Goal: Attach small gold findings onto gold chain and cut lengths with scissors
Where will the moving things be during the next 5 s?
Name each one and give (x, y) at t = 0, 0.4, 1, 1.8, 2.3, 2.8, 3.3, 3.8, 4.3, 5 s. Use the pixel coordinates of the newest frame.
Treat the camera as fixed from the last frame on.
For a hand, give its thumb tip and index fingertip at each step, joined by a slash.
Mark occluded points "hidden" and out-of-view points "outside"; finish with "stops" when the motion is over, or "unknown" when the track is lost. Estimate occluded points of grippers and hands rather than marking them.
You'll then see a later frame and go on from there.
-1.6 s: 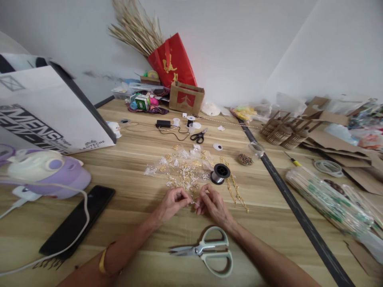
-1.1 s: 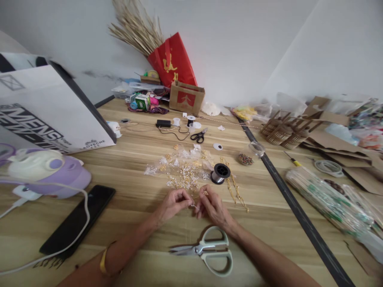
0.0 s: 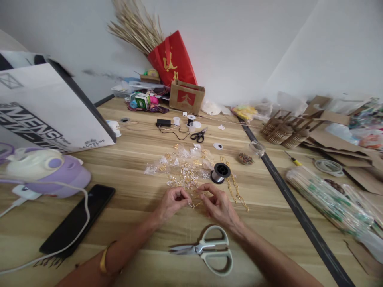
right hand: (199, 196)/(198, 192) (199, 204)/(197, 200) (196, 204)/(193, 210) (197, 204)/(198, 209) (195, 205)/(196, 210) (198, 202)/(197, 206) (197, 203)/(198, 209) (197, 200)/(196, 204) stops

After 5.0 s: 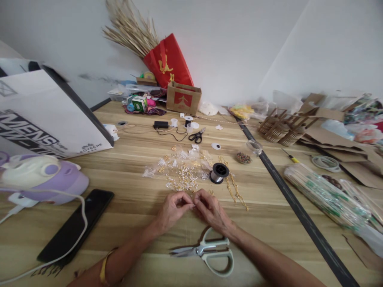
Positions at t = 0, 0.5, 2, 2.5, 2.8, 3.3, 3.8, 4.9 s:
left hand: (194, 205)/(191, 208) (193, 200)/(189, 203) (194, 201)/(194, 200) (193, 204)/(193, 207) (192, 205)/(191, 207) stops
right hand: (194, 201)/(196, 205) (196, 199)/(197, 205) (197, 198)/(197, 202) (196, 200)/(196, 205) (196, 202)/(195, 207) (196, 198)/(195, 202) (196, 206)/(187, 202) (198, 206)/(198, 211)

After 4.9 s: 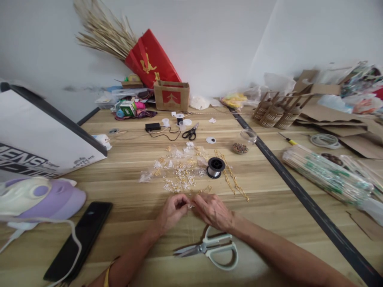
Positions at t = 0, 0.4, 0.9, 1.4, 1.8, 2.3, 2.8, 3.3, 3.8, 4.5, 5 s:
right hand: (196, 205)/(196, 210) (195, 203)/(196, 207) (195, 202)/(194, 203) (195, 203)/(193, 205) (196, 204)/(196, 208) (197, 205)/(198, 211) (195, 204)/(192, 199) (191, 214)/(189, 209) (191, 212)/(192, 209) (196, 203)/(196, 206) (195, 205)/(194, 206)

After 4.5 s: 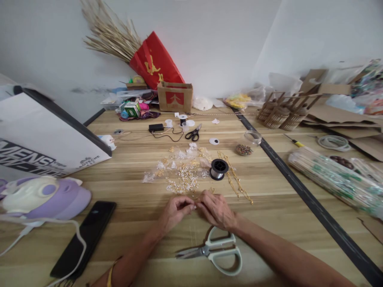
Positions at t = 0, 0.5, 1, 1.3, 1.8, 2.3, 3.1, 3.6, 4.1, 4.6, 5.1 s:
left hand: (196, 207)/(195, 209) (194, 206)/(195, 207) (194, 205)/(195, 202) (195, 206)/(194, 203) (194, 204)/(193, 204) (194, 204)/(192, 201) (192, 205)/(194, 204) (192, 206)/(193, 206) (192, 204)/(191, 205) (192, 206)/(194, 201) (191, 207)/(193, 206)
right hand: (199, 205)/(199, 208) (198, 207)/(197, 208) (197, 211)/(194, 211) (197, 209)/(195, 209) (199, 205)/(191, 198) (199, 204)/(194, 203) stops

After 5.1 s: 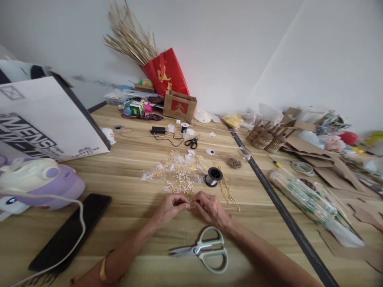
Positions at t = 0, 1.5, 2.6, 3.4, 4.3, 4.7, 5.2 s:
white-handled scissors: (200, 250) (212, 216) (203, 215) (202, 216) (204, 217) (210, 214) (214, 214)
left hand: (190, 206)/(191, 206) (187, 200)/(185, 204) (187, 201)/(186, 205) (188, 202)/(186, 205) (189, 202)/(187, 205) (189, 200)/(186, 201) (187, 198)/(188, 197)
right hand: (195, 203)/(193, 204) (211, 231)/(205, 213) (201, 229)/(198, 218) (200, 226)/(200, 221) (201, 225)/(199, 221) (210, 223)/(207, 222) (217, 223)/(209, 220)

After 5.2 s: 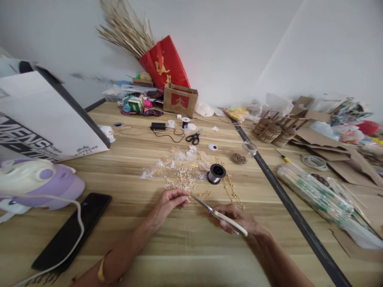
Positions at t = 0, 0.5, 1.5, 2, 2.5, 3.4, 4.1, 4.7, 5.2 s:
white-handled scissors: (217, 214) (217, 214) (206, 209) (207, 208) (207, 208) (207, 209) stops
right hand: (219, 224)/(211, 220) (219, 227)/(210, 220) (209, 215)/(206, 201) (212, 212)/(206, 201) (212, 212)/(207, 202) (212, 215)/(206, 202) (210, 217)/(204, 203) (209, 219)/(204, 205) (208, 220)/(204, 210)

